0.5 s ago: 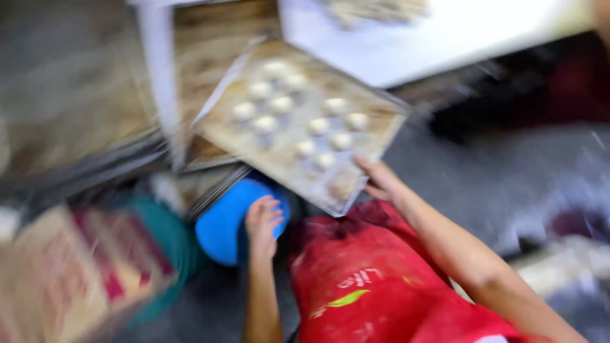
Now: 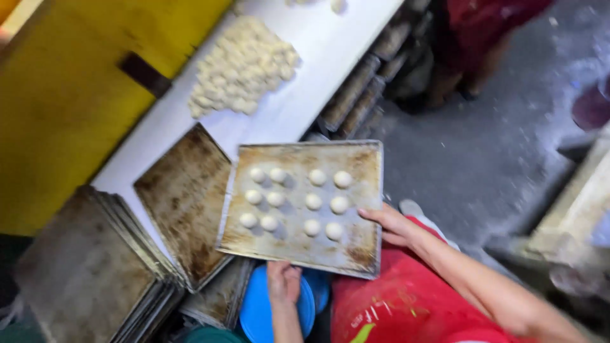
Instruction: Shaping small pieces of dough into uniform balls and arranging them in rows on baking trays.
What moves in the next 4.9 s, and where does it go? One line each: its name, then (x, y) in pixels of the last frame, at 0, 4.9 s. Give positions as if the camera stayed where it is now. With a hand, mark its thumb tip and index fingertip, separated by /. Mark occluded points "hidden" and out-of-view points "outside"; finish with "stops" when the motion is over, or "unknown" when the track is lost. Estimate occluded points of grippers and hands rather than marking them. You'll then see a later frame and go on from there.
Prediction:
left hand: (292, 261)/(278, 240) (245, 105)/(247, 100)
right hand: (359, 214)/(347, 200) outside

